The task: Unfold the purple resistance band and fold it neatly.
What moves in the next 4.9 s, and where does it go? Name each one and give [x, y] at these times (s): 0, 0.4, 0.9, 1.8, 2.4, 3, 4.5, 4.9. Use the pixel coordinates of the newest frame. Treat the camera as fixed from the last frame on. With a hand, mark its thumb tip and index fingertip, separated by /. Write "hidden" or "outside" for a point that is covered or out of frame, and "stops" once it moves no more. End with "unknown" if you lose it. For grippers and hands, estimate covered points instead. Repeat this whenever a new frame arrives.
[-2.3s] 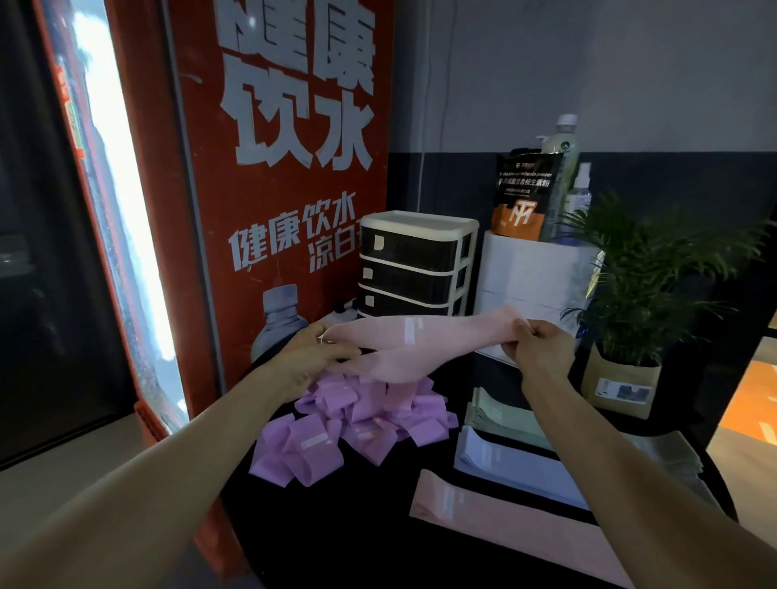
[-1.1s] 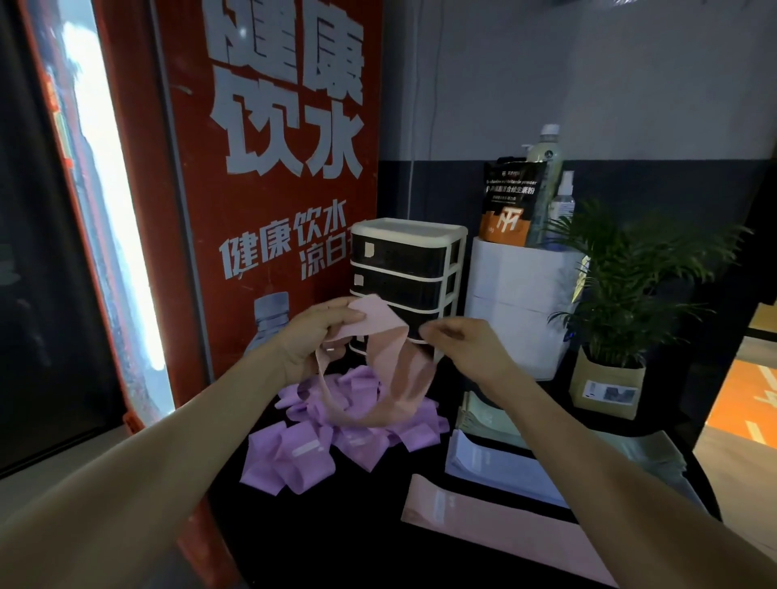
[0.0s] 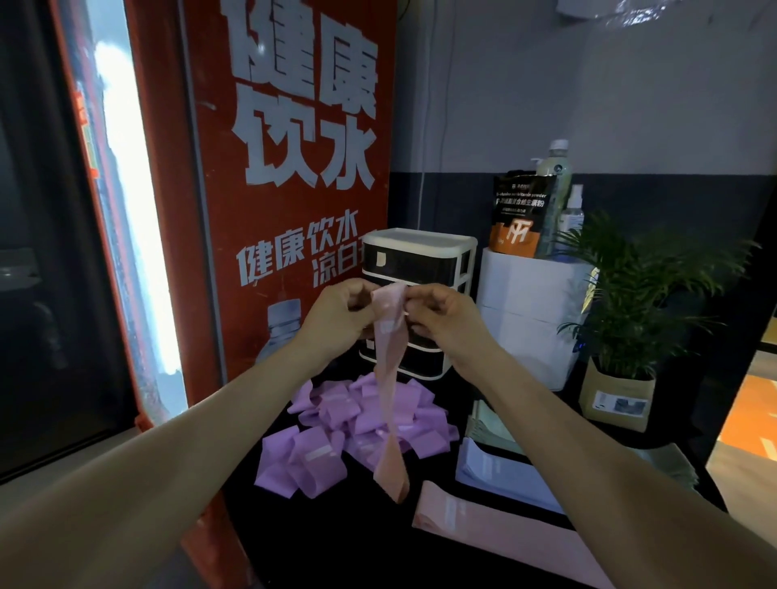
pink resistance band: [388, 389] [378, 383] [385, 366] [490, 424] [540, 528] [540, 542] [533, 541] [533, 541]
left hand: [386, 304]/[389, 299] [379, 289]/[379, 280] [399, 262]/[396, 263] [399, 345]/[402, 352] [428, 471]/[422, 480] [429, 497]/[423, 495] [407, 476]/[408, 464] [354, 446]/[358, 429]
right hand: [409, 307]/[401, 294] [404, 280]/[397, 288] [401, 289]/[404, 292] [590, 484]/[581, 490] [697, 538]/[692, 524] [679, 543]/[673, 519] [508, 506]/[501, 492] [437, 446]/[427, 432]

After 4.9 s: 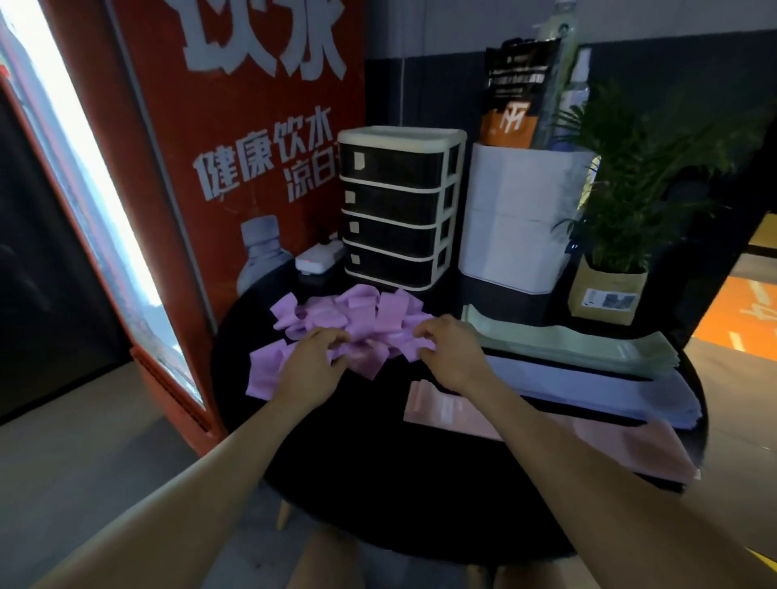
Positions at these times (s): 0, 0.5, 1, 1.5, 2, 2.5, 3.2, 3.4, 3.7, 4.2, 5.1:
purple resistance band: hidden [388, 317] [382, 250] [372, 252] [360, 233] [343, 251] [339, 284] [333, 308] [362, 367] [423, 470] [426, 469]
left hand: [343, 354]/[346, 338] [351, 326]/[354, 314] [373, 204]/[373, 181] [353, 153]/[362, 156] [334, 141]/[346, 146] [341, 132]/[357, 145] [386, 217]/[396, 225] [392, 269]/[403, 266] [358, 404]/[348, 376] [302, 429]/[292, 429] [307, 429]/[292, 419]
right hand: [426, 348]/[416, 336] [406, 301]/[398, 301] [383, 189]/[371, 189] [391, 155]/[377, 147] [369, 119]/[368, 130] [365, 140]/[358, 135] [421, 208]/[410, 224] [424, 261]/[426, 252] [466, 335]/[463, 322] [547, 462]/[561, 460] [581, 468]/[573, 468]

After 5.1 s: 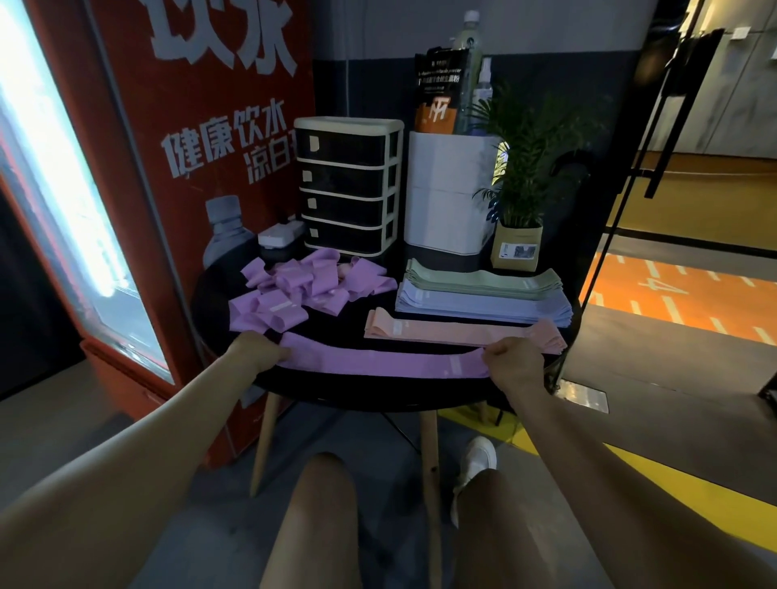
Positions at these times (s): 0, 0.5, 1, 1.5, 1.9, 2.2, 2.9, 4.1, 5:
purple resistance band: [267, 312] [267, 312] [267, 312] [279, 305] [281, 305] [267, 287] [267, 233] [276, 216] [307, 210]
left hand: [286, 352]/[271, 350] [296, 334]/[281, 327] [277, 305]/[261, 293] [265, 290]/[270, 292] [268, 309]/[275, 306] [269, 268]/[274, 259] [267, 181]/[263, 165] [274, 132]/[273, 128] [293, 119]/[295, 124]
right hand: [492, 349]/[488, 353] [444, 327]/[444, 321] [338, 287]/[333, 283] [314, 286]/[312, 285] [313, 293]/[309, 290] [291, 267]/[296, 258] [301, 166]/[297, 167] [293, 136]/[302, 124] [318, 107]/[314, 109]

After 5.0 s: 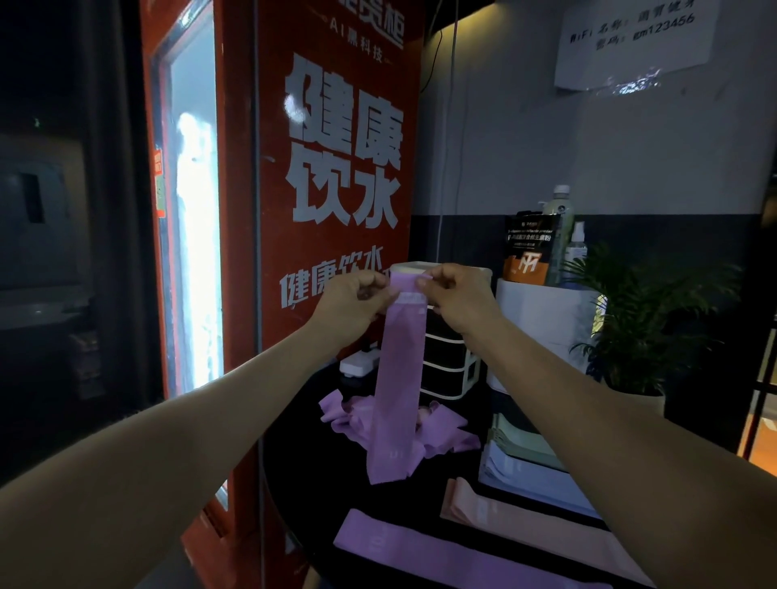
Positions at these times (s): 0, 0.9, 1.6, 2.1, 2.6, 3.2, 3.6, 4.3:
purple resistance band: [398, 376] [429, 397] [460, 495] [466, 562] [464, 569] [461, 570] [460, 571] [466, 575]
left hand: [396, 287]/[398, 293] [428, 421]/[427, 405] [362, 455]/[357, 453] [357, 502]/[351, 507] [363, 515]/[353, 511] [361, 515]/[353, 513] [381, 538]/[388, 525] [415, 495]/[414, 485]
right hand: [420, 277]/[415, 277] [499, 314]/[498, 316] [585, 506]/[601, 516] [608, 582]/outside outside/[612, 579] [458, 582]/[457, 559] [461, 579]/[456, 555] [472, 499]/[463, 489]

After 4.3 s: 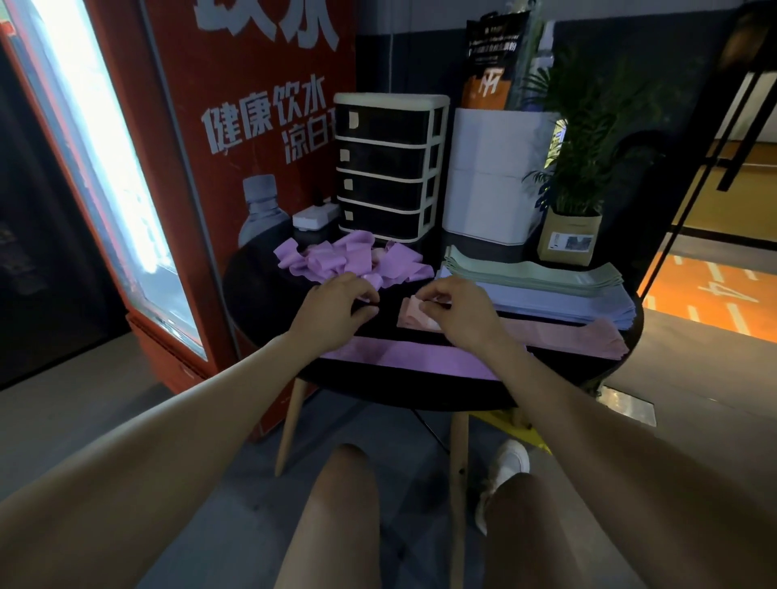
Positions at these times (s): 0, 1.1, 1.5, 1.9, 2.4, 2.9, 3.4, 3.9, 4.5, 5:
purple resistance band: hidden [335, 221] [359, 192] [374, 186] [394, 171] [389, 188] [405, 225] [389, 223] [399, 203] [412, 237]
left hand: [373, 308]/[373, 300] [343, 189]/[341, 192] [373, 131]/[378, 140] [376, 149]/[376, 138] [354, 220]/[348, 217] [337, 203]/[338, 201] [345, 215]/[341, 224] [387, 163]/[391, 161] [406, 215]/[393, 214] [339, 267]/[321, 260]
right hand: [424, 303]/[416, 297] [371, 211]/[369, 212] [371, 156]/[368, 155] [398, 134]/[391, 145] [455, 108]/[446, 112] [471, 143]/[465, 141] [429, 172]/[426, 177] [396, 160]/[400, 175] [480, 124]/[471, 130] [524, 201]/[524, 203]

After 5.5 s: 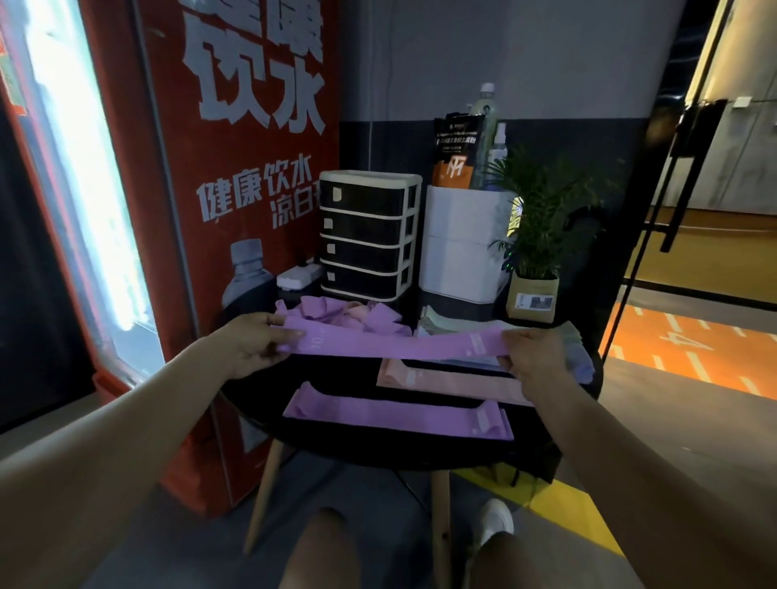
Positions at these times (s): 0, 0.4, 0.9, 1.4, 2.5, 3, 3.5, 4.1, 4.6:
purple resistance band: [395, 345] [396, 404] [397, 414] [395, 415] [386, 406] stops
purple resistance band: hidden hidden hidden hidden hidden [338, 330] [332, 338] [332, 287] [329, 276]
left hand: [302, 337]/[298, 327] [299, 363]/[300, 359] [299, 389]/[295, 388] [301, 390]/[294, 389] [306, 371]/[299, 370] [320, 339]/[317, 331] [320, 350]/[319, 335] [281, 279]/[287, 277] [287, 239]/[290, 239]
right hand: [505, 338]/[503, 342] [506, 379]/[508, 382] [515, 402]/[510, 410] [501, 399]/[506, 387] [400, 395]/[395, 393] [370, 330]/[363, 324] [350, 332]/[347, 323] [379, 245]/[372, 242] [363, 199]/[352, 207]

